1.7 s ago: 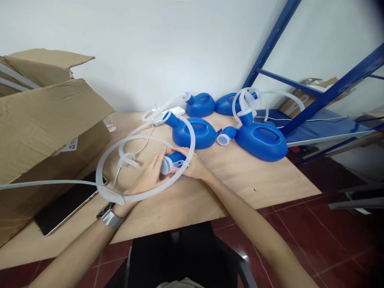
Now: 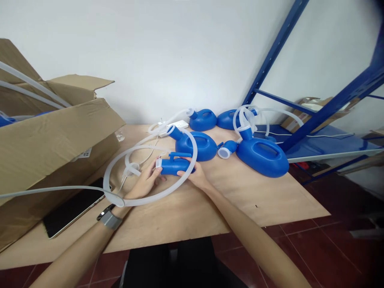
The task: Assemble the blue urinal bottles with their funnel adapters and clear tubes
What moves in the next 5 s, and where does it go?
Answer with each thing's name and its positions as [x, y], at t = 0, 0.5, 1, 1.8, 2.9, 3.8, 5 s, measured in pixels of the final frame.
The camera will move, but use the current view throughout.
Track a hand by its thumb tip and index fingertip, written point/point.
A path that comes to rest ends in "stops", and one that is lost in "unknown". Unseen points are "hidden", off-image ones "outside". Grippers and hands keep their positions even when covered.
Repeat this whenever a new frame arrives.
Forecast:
blue funnel adapter with white rim: [174, 166] [175, 168] [178, 163] [178, 167] [176, 168] [176, 171] [179, 172]
left hand: [163, 166]/[163, 156] [165, 171]/[166, 159] [172, 150]/[173, 158] [170, 155]/[161, 165] [173, 156]/[172, 164] [175, 160]/[176, 166] [176, 162]/[171, 172]
right hand: [176, 172]/[178, 157] [176, 173]/[177, 160] [181, 169]/[181, 156] [180, 171]/[180, 159] [180, 155]/[176, 154] [176, 159]/[178, 153] [178, 163]/[177, 154]

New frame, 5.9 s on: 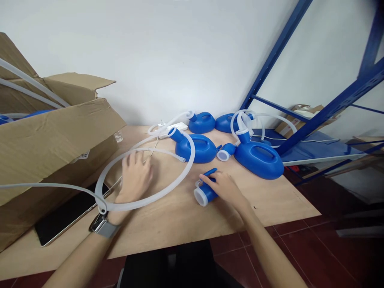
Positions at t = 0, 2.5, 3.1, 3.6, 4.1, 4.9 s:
blue funnel adapter with white rim: [207, 190] [204, 182] stops
clear corrugated tube with cap: [144, 202] [186, 170] [179, 177] [188, 170] [186, 171] [192, 172]
right hand: [200, 174]/[204, 184] [211, 132]/[213, 133] [203, 137]/[207, 137] stops

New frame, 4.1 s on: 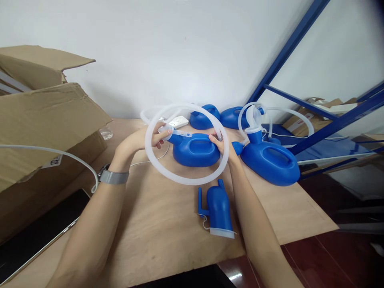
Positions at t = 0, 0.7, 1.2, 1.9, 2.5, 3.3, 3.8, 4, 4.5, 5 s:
clear corrugated tube with cap: [187, 182] [197, 184] [207, 190] [212, 194] [198, 193] [177, 198] [166, 196] stops
blue urinal bottle: [196, 150] [196, 150] [198, 150] [195, 151] [194, 151] [189, 153] stops
left hand: [174, 131]/[170, 131] [174, 124]/[168, 136] [173, 123]/[170, 133] [186, 128]/[181, 132] [176, 136]/[173, 137] [175, 136]/[170, 136] [175, 136]/[171, 137] stops

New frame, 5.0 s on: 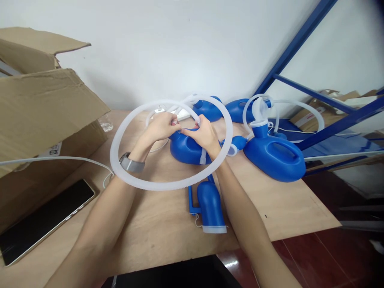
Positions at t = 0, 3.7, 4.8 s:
clear corrugated tube with cap: [167, 186] [154, 238] [152, 209]
left hand: [176, 127]/[175, 129] [220, 200]/[230, 184] [217, 165]/[214, 157]

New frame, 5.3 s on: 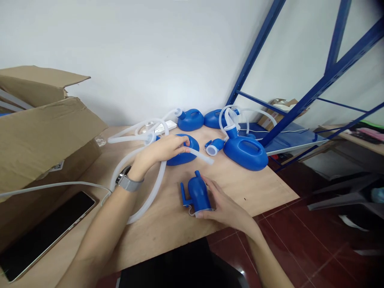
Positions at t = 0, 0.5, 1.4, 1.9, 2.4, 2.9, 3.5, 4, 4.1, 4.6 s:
blue funnel adapter with white rim: [199, 195] [212, 164] [205, 141] [209, 139] [207, 142] [204, 144] [203, 144] stops
clear corrugated tube with cap: [151, 198] [147, 195] [144, 194] [146, 193] [147, 194] [147, 196] [152, 196] [153, 196] stops
left hand: [189, 149]/[187, 150] [175, 139]/[177, 140] [167, 133]/[167, 133] [179, 138]/[177, 136] [177, 138]/[174, 140] [179, 138]/[176, 141] [184, 141]/[179, 146] [184, 143]/[178, 146] stops
right hand: [198, 212]/[200, 174] [220, 173]/[223, 154] [217, 138]/[213, 134] [219, 135]/[219, 133] [215, 138]/[217, 135] [213, 139]/[214, 137] [212, 139]/[212, 137] [212, 139]/[211, 136] [210, 139]/[210, 135] [209, 139]/[207, 135]

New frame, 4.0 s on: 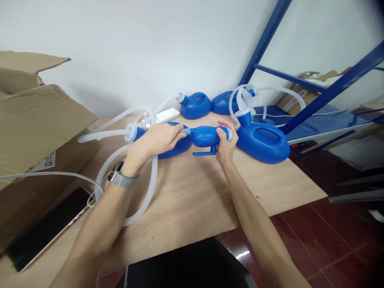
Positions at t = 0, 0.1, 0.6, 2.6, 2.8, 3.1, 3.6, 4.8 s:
blue funnel adapter with white rim: [205, 137] [205, 138] [204, 139] [224, 129] [224, 130] [223, 130] [220, 131] [219, 133]
clear corrugated tube with cap: [150, 194] [151, 194] [153, 193] [167, 190] [171, 191] [173, 193] [171, 196] [171, 197]
left hand: [184, 134]/[179, 138] [184, 135]/[180, 138] [186, 137]/[182, 138] [196, 128]/[197, 123] [200, 131]/[191, 122] [196, 125]/[197, 121] [191, 130]/[187, 124] [186, 131]/[189, 138]
right hand: [219, 128]/[218, 124] [217, 128]/[217, 124] [215, 128]/[214, 124] [242, 123]/[232, 127] unknown

